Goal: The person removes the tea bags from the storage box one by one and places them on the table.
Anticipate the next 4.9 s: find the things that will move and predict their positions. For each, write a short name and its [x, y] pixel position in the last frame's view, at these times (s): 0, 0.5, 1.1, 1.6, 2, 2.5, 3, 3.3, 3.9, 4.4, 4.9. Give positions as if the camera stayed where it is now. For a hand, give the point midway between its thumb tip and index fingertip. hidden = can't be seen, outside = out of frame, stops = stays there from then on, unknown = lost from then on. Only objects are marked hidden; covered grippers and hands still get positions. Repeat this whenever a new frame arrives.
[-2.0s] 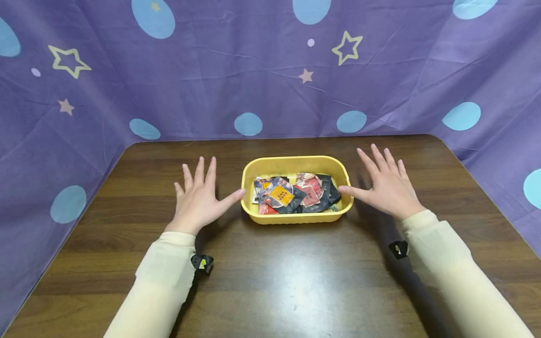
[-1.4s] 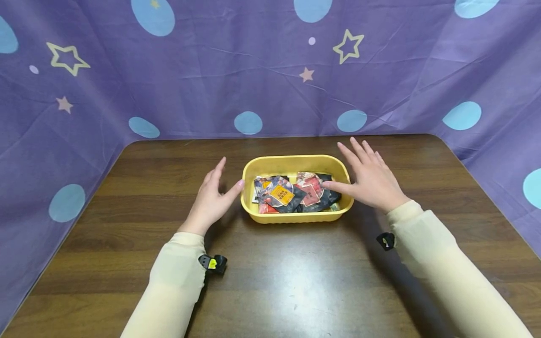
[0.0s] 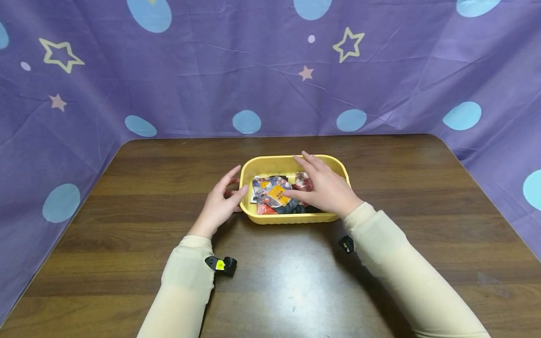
tea bag with orange label: [281, 196] [281, 196] [281, 196] [280, 196] [280, 196] [280, 196] [281, 195] [283, 189] [294, 178] [301, 177] [295, 185]
right hand: [283, 175] [277, 183] [277, 192] [277, 193] [278, 194] [278, 192] [278, 189] [280, 185] [296, 178] [306, 175] [305, 181]

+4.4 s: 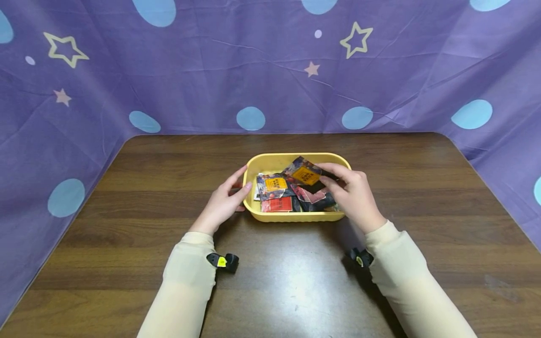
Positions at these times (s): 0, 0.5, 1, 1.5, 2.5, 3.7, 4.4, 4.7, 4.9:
tea bag with orange label: [306, 176] [300, 183] [290, 198] [278, 228] [278, 246] stops
right hand: [311, 173] [309, 180] [301, 190] [285, 216] [279, 235] [281, 241] [281, 240] [282, 234] [282, 228]

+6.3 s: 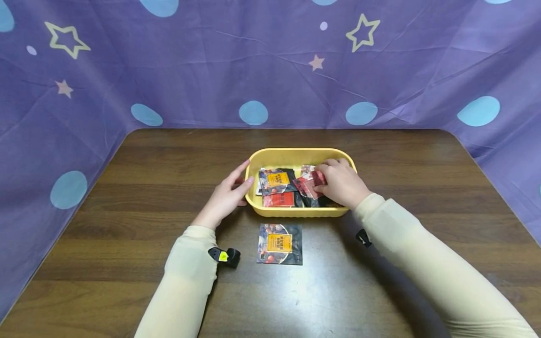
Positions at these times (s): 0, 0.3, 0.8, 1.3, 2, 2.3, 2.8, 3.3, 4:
tea bag with dark pink label: [311, 187] [311, 188] [313, 189] [316, 190] [321, 186] [323, 183] [327, 177] [331, 174] [335, 179]
right hand: [309, 181] [306, 183] [309, 182] [313, 179] [320, 175] [324, 171] [326, 163] stops

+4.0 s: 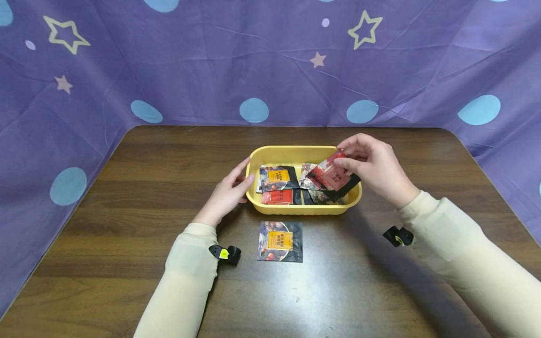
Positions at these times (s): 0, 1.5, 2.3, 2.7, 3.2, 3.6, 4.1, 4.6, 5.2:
tea bag with dark pink label: [336, 177] [320, 233] [317, 242] [316, 243] [315, 246] [313, 247] stops
right hand: [329, 157] [299, 217] [296, 229] [296, 229] [297, 232] [299, 234] [302, 234] stops

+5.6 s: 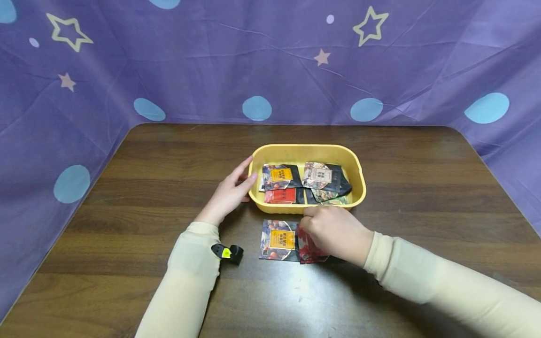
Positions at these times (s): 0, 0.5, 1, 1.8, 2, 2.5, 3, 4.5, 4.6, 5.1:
right hand: [303, 229] [301, 199] [314, 179] [319, 178] [319, 178] [319, 174] [320, 169] [318, 168] [318, 168] [325, 158]

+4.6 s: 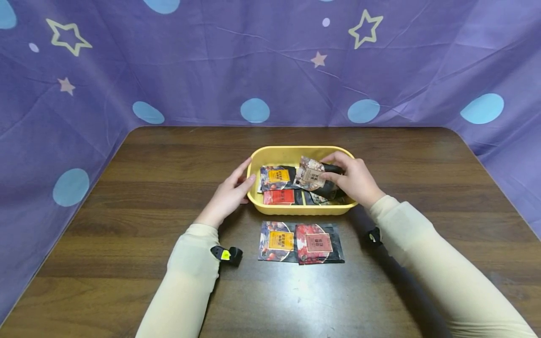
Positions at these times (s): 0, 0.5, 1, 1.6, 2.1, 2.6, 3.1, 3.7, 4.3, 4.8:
tea bag with beige label: [316, 177] [320, 172] [335, 164] [354, 174] [358, 187] [357, 208] [357, 229] [355, 240] stops
right hand: [314, 169] [321, 160] [342, 153] [362, 161] [365, 174] [362, 193] [362, 213] [356, 224] [352, 226] [350, 229]

